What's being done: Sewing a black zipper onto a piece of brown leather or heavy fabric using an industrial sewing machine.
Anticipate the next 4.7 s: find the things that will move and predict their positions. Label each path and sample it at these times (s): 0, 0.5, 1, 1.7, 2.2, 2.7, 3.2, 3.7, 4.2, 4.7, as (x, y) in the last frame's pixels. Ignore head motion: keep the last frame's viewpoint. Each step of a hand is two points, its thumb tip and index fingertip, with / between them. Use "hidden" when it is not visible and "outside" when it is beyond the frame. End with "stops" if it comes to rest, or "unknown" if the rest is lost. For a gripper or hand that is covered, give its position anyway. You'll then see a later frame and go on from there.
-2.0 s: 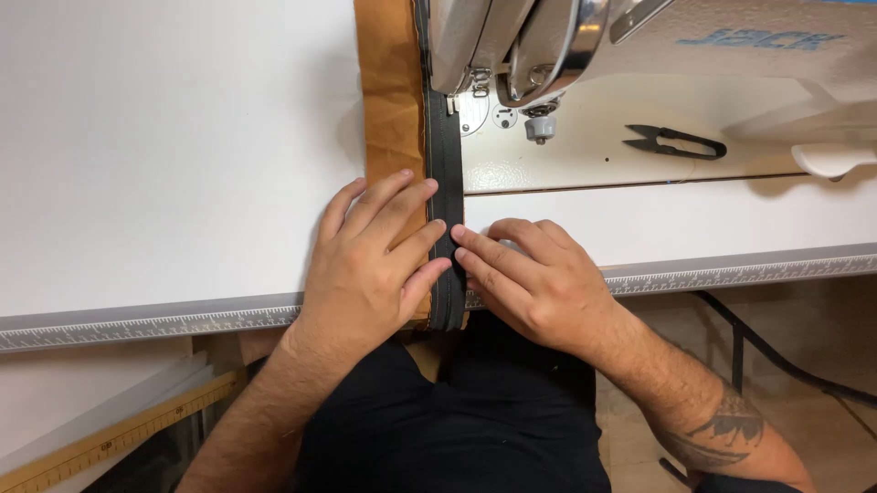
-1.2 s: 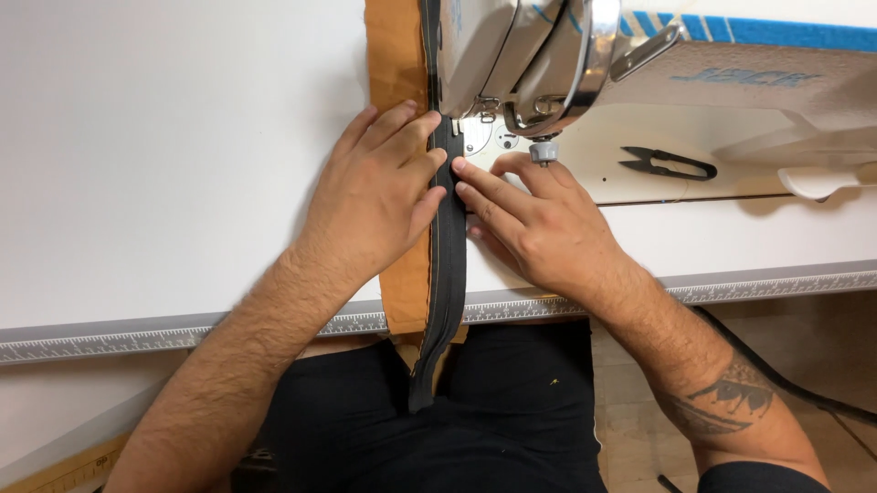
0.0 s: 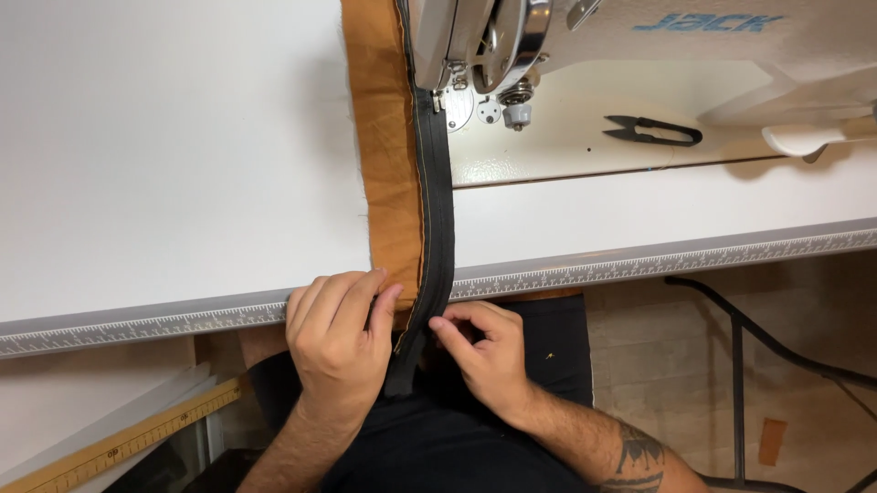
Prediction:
brown fabric with black zipper: (408, 171) (405, 207) (409, 202) (405, 168) (401, 165) (406, 162) (399, 149) (401, 164) stops
left hand: (394, 277)/(384, 278) (352, 282)/(354, 285) (372, 289)/(371, 290) (444, 266)/(434, 236) (433, 266)/(426, 231) (426, 210)/(419, 160) (411, 238)/(407, 206) (384, 274)/(392, 284) (386, 281)/(391, 290) (414, 293)/(407, 282)
right hand: (432, 319)/(439, 324) (447, 341)/(453, 358) (456, 334)/(460, 352) (446, 324)/(452, 342) (447, 290)/(441, 265) (444, 235)/(437, 193) (482, 266)/(474, 255) (447, 321)/(435, 311) (461, 314)/(448, 308) (463, 313)/(451, 310)

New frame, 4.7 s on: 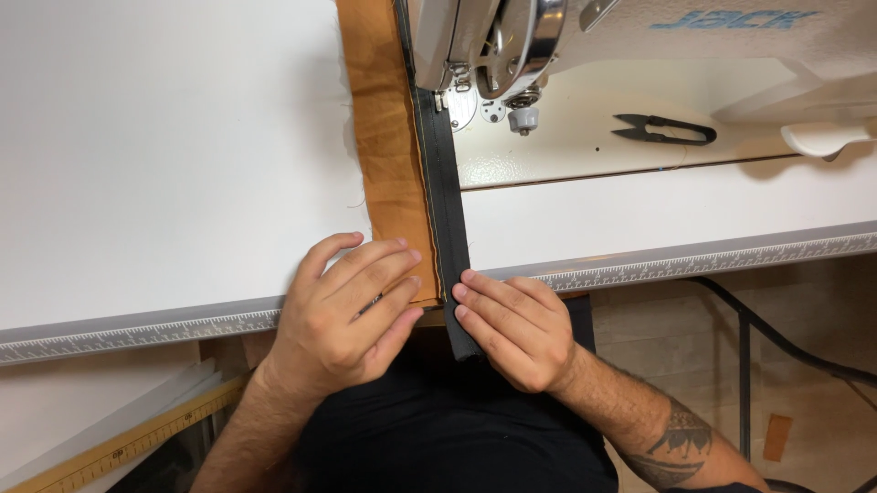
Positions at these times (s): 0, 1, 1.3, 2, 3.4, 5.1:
brown fabric with black zipper: (408, 157) (396, 102) (393, 65) (394, 54) (397, 69) outside
left hand: (421, 298)/(414, 285) (435, 203)/(425, 182) (423, 151)/(413, 139) (403, 135)/(419, 120) (429, 132)/(412, 73) (453, 125)/(400, 96)
right hand: (472, 318)/(459, 313) (430, 306)/(432, 225) (437, 282)/(436, 186) (436, 195)/(432, 195) (756, 170)/(763, 162) unknown

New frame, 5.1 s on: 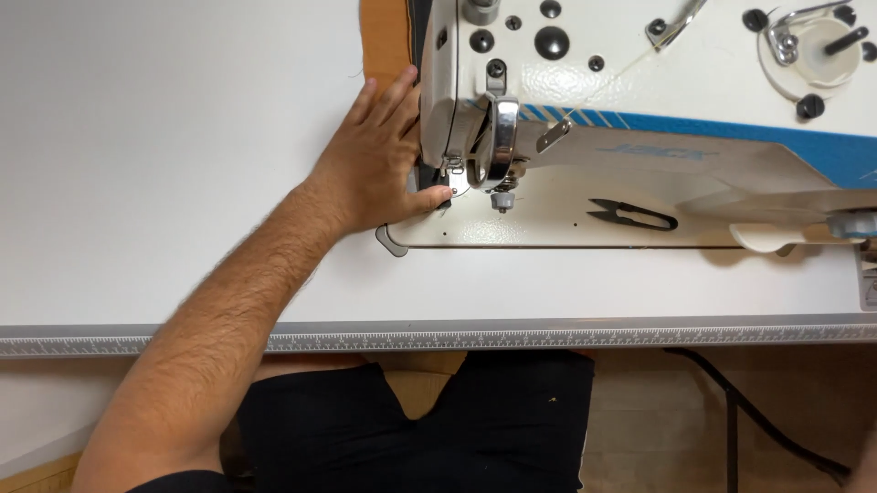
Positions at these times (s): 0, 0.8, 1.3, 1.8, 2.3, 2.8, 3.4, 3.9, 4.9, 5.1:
brown fabric with black zipper: (395, 55) (206, 137) (231, 130) (304, 212) (311, 225) (314, 237) (341, 261) (293, 291) (323, 316) (322, 319)
black thread snips: (633, 215) (633, 215) (622, 229) (451, 353) (440, 355) (435, 357) (495, 351) (491, 372) (403, 357) (452, 339)
left hand: (453, 196)/(411, 165) (291, 303)/(268, 211) (306, 301)/(309, 316) (405, 343)/(402, 355) (403, 341)/(414, 345) (400, 338)/(413, 346) (378, 209)/(339, 124) (279, 212)/(234, 190) (304, 324)/(310, 336) (297, 325)/(304, 335)

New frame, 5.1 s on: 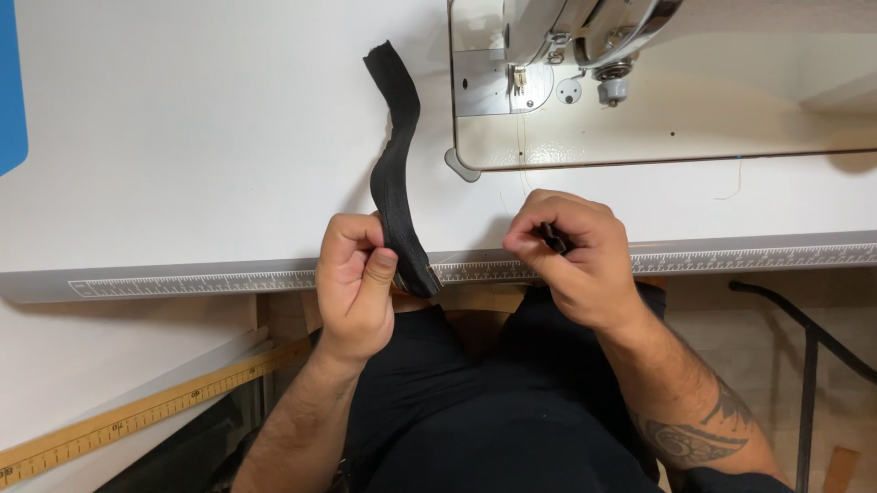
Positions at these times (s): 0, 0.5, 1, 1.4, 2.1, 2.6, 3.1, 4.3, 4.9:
brown fabric with black zipper: (400, 236) (397, 287) (416, 296) (393, 261) (445, 298) (475, 284) (500, 318) (655, 475) (643, 424)
black thread snips: (552, 238) (475, 318) (482, 314) (646, 180) (656, 137) stops
left hand: (376, 242)/(383, 252) (403, 306)/(404, 323) (418, 303)/(417, 332) (364, 255)/(368, 265) (447, 306)/(429, 271) (484, 317)/(471, 299) (467, 340)/(471, 311) (438, 470)/(455, 431) (345, 399)/(348, 380)
right hand: (507, 234)/(507, 242) (480, 314)/(461, 334) (478, 315)/(483, 345) (626, 176)/(650, 159) (482, 309)/(464, 296) (519, 271)/(497, 266) (535, 319)/(504, 320) outside outside

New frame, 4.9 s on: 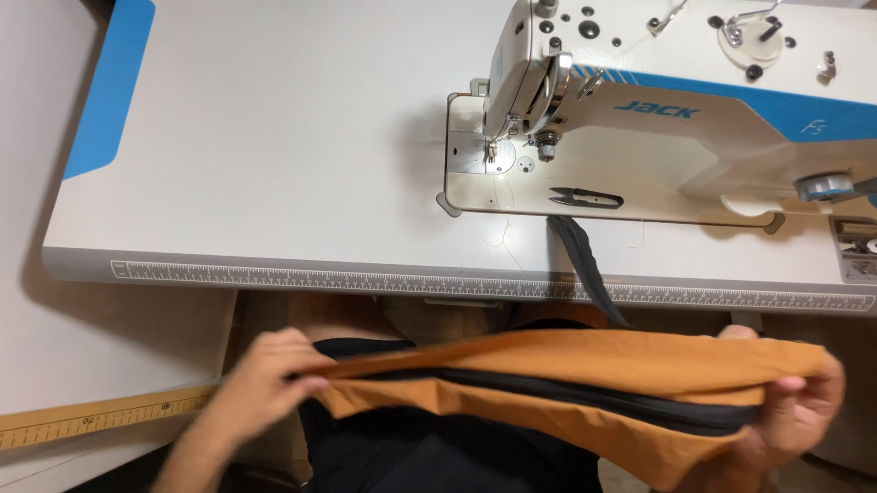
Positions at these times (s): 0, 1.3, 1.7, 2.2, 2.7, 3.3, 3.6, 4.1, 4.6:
brown fabric with black zipper: (575, 390) (470, 298) (482, 309) (489, 304) (479, 307) (468, 312) (460, 272) (458, 239) (458, 228)
left hand: (332, 382)/(336, 368) (435, 286)/(422, 254) (477, 319)/(462, 251) (464, 299)/(469, 268) (490, 314)/(476, 286) (472, 313)/(463, 311) (449, 235)/(472, 234) (468, 189)/(486, 166) (462, 176)/(458, 173)
right hand: (792, 391)/(819, 362) (507, 315)/(494, 324) (496, 312)/(495, 306) (502, 303)/(513, 306) (488, 306)/(503, 313) (518, 185)/(548, 185) (500, 177)/(500, 172) (527, 149)/(524, 156) (509, 195)/(504, 191)

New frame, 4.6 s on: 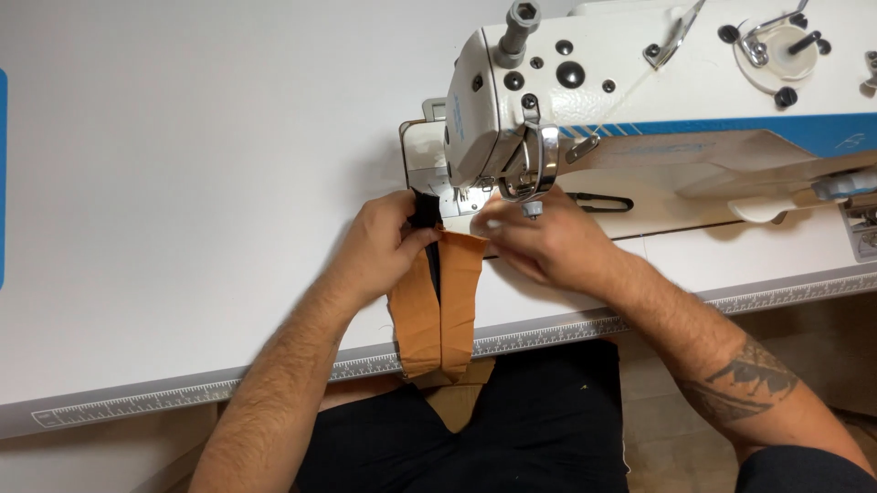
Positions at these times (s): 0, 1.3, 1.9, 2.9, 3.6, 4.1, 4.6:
brown fabric with black zipper: (438, 294) (458, 294) (459, 281) (460, 278) (459, 297) (460, 285) (461, 275)
left hand: (432, 232)/(427, 229) (455, 271)/(447, 223) (447, 254)/(443, 202) (433, 381)/(424, 373) (412, 403)/(410, 413) (460, 276)/(449, 261) (464, 256)/(453, 222)
right hand: (491, 246)/(484, 240) (479, 306)/(465, 257) (489, 282)/(467, 222) (474, 379)/(486, 366) (520, 391)/(528, 398) (516, 314)/(520, 291) (481, 267)/(472, 234)

